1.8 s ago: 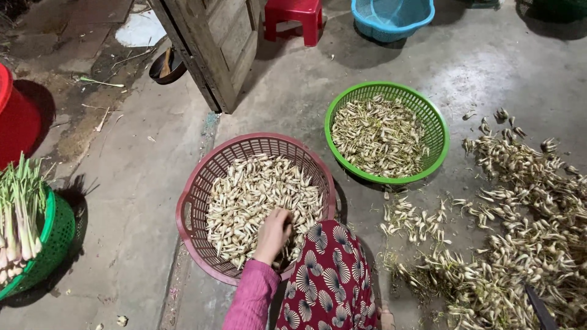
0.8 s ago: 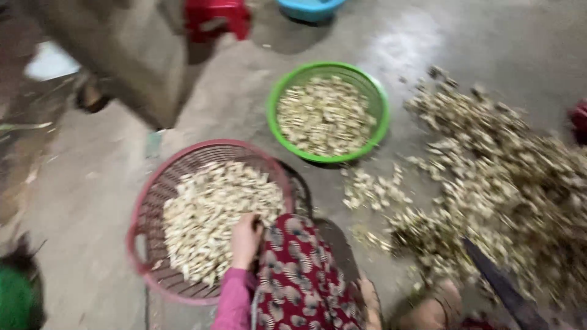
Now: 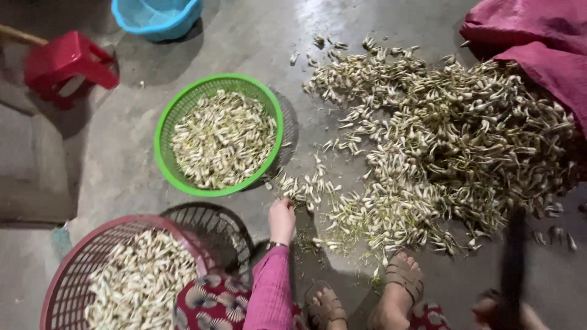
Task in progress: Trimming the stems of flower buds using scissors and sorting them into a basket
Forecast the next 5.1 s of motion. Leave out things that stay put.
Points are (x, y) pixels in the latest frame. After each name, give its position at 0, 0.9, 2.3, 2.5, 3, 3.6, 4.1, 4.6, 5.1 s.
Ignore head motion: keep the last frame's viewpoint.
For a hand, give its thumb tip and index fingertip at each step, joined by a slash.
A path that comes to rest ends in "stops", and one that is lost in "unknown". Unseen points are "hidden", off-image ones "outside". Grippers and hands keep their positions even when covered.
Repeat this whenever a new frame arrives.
scissors with blue handles: (511, 280) (375, 252) (373, 250) (372, 249) (378, 248) (377, 251) (381, 248) (381, 249) (376, 250)
left hand: (289, 206)/(292, 204) (345, 229)/(350, 229) (342, 218)/(341, 217) (343, 221)/(343, 218) (319, 205)/(314, 204) (314, 209)/(316, 209) (326, 210)/(329, 209) (339, 206)/(343, 194) (340, 209)/(341, 204)
right hand: (464, 320)/(472, 299) (369, 260)/(384, 264) (366, 260)/(378, 262) (365, 259)/(378, 262) (373, 257)/(383, 265) (372, 256)/(379, 267) (375, 255)/(384, 262) (375, 256)/(383, 259) (370, 259)/(379, 263)

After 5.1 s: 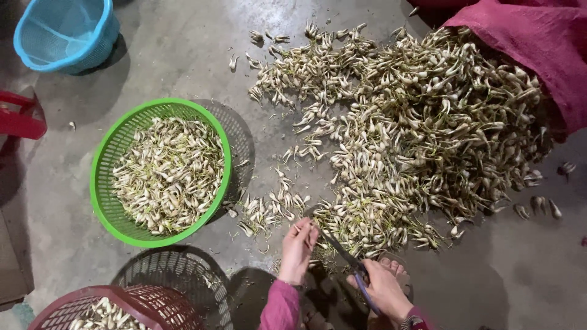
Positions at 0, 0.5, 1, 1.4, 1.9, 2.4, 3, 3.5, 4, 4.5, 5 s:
scissors with blue handles: (352, 262) (352, 262) (358, 255) (354, 261) (355, 260) (361, 253) (378, 261) (364, 266) (358, 260) (366, 261) (357, 265)
small white bud with stem: (310, 223) (308, 238) hidden hidden hidden hidden hidden hidden hidden hidden hidden
small white bud with stem: hidden hidden hidden (295, 221) (313, 240) hidden hidden hidden hidden hidden hidden
small white bud with stem: hidden hidden hidden hidden hidden hidden hidden (241, 208) (310, 224) hidden hidden
left hand: (306, 227)/(307, 219) (317, 238)/(317, 229) (251, 227)/(241, 232) (294, 222)/(299, 220) (313, 246)/(314, 246) (210, 252)/(213, 252) (238, 207)/(233, 214) (243, 209)/(244, 210) (302, 226)/(309, 221) (256, 201)/(251, 194) (259, 211)/(256, 215)
right hand: (346, 275)/(359, 274) (346, 273)/(364, 269) (353, 270)/(367, 272) (348, 273)/(366, 273) (348, 274)/(367, 272) (356, 263)/(371, 274) (374, 275)/(382, 261) (363, 281)/(370, 281) (352, 273)/(366, 274) (361, 273)/(375, 276) (351, 278)/(366, 279)

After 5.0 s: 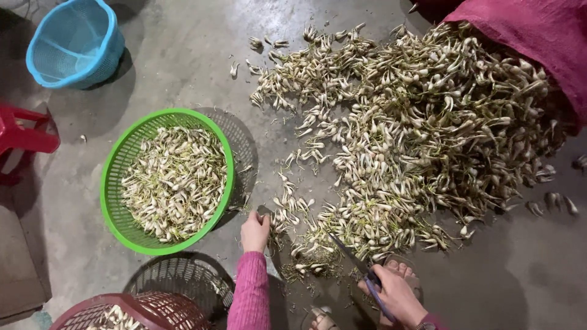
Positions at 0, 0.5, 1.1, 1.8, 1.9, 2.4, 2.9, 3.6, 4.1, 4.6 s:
scissors with blue handles: (365, 270) (363, 272) (360, 273) (359, 272) (361, 274) (360, 274) (362, 274) (373, 268) (368, 273) (352, 268)
left hand: (266, 217)/(263, 221) (271, 219)/(269, 213) (277, 234)/(271, 219) (294, 232)/(300, 238) (280, 233)/(285, 230) (268, 229)/(269, 227) (280, 230)/(277, 227) (130, 309)/(93, 319) (253, 239)/(257, 229) (310, 245)/(312, 245)
right hand: (360, 284)/(375, 285) (358, 284)/(375, 289) (357, 286)/(373, 288) (356, 286)/(373, 289) (356, 286)/(374, 289) (356, 286)/(373, 289) (357, 285)/(375, 289) (371, 280)/(377, 285) (365, 288)/(380, 292) (346, 284)/(364, 281)

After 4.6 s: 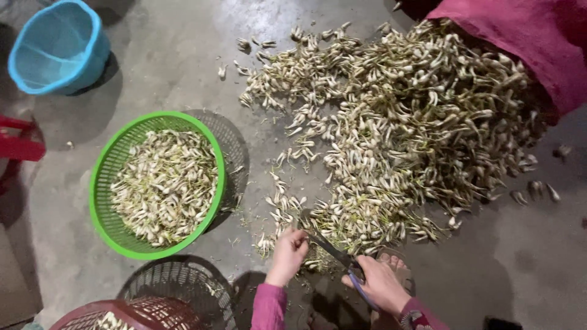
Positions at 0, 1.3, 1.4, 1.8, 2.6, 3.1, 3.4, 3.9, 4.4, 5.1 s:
scissors with blue handles: (348, 262) (407, 260) (409, 261) (397, 265) (365, 267) (369, 266) (371, 266) (366, 265) stops
left hand: (306, 242)/(308, 242) (276, 201)/(280, 195) (284, 197)/(287, 194) (292, 216)/(292, 208) (325, 236)/(323, 228) (318, 226)/(319, 224) (292, 204)/(285, 200) (314, 224)/(318, 214) (322, 228)/(324, 227) (283, 198)/(274, 203)
right hand: (342, 278)/(359, 275) (399, 266)/(414, 279) (400, 267)/(415, 280) (390, 271)/(390, 271) (359, 279)/(376, 279) (361, 279)/(379, 280) (364, 280)/(377, 277) (357, 276)/(372, 279) stops

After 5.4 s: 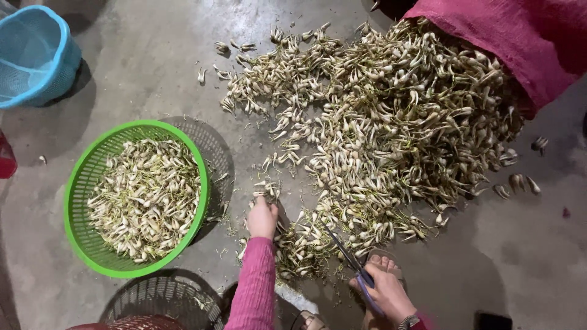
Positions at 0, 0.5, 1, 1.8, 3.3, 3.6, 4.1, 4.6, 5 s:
scissors with blue handles: (356, 265) (352, 266) (356, 266) (367, 262) (363, 276) (368, 269) (365, 269) (356, 274) (353, 274)
handful of white buds: (311, 231) (308, 228) (306, 250) hidden (320, 259) hidden hidden hidden hidden
left hand: (271, 205)/(266, 204) (304, 232)/(310, 221) (310, 237)/(315, 238) (321, 237)/(318, 228) (325, 266)/(327, 265) (291, 276)/(289, 266) (277, 247)/(279, 240) (309, 250)/(310, 237) (310, 253)/(313, 241)
right hand: (351, 283)/(365, 283) (346, 280)/(363, 280) (348, 279)/(365, 282) (361, 276)/(369, 266) (360, 290)/(377, 291) (366, 287)/(371, 272) (364, 287)/(374, 279) (350, 287)/(371, 285) (347, 290)/(365, 286)

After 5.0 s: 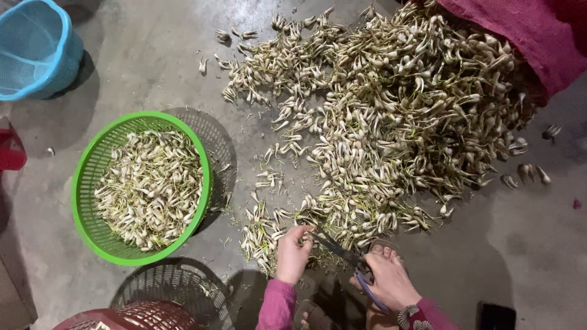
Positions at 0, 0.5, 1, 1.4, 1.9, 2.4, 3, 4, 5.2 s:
scissors with blue handles: (354, 262) (357, 264) (366, 254) (365, 262) (355, 266) (359, 261) (359, 261) (356, 266) hidden
handful of white buds: (305, 238) (313, 242) (311, 244) (309, 246) (308, 249) hidden hidden (298, 251) hidden
left hand: (311, 241)/(314, 229) (315, 243)/(316, 238) (278, 236)/(281, 231) (301, 247)/(301, 243) (321, 252)/(323, 252) (276, 228)/(285, 218) (278, 239)/(283, 229) (302, 258)/(306, 246) outside
right hand: (347, 278)/(366, 274) (356, 274)/(365, 273) (367, 269)/(370, 253) (362, 276)/(371, 271) (350, 283)/(368, 275) (354, 276)/(372, 275) (353, 277)/(371, 274) (351, 286)/(367, 278) outside

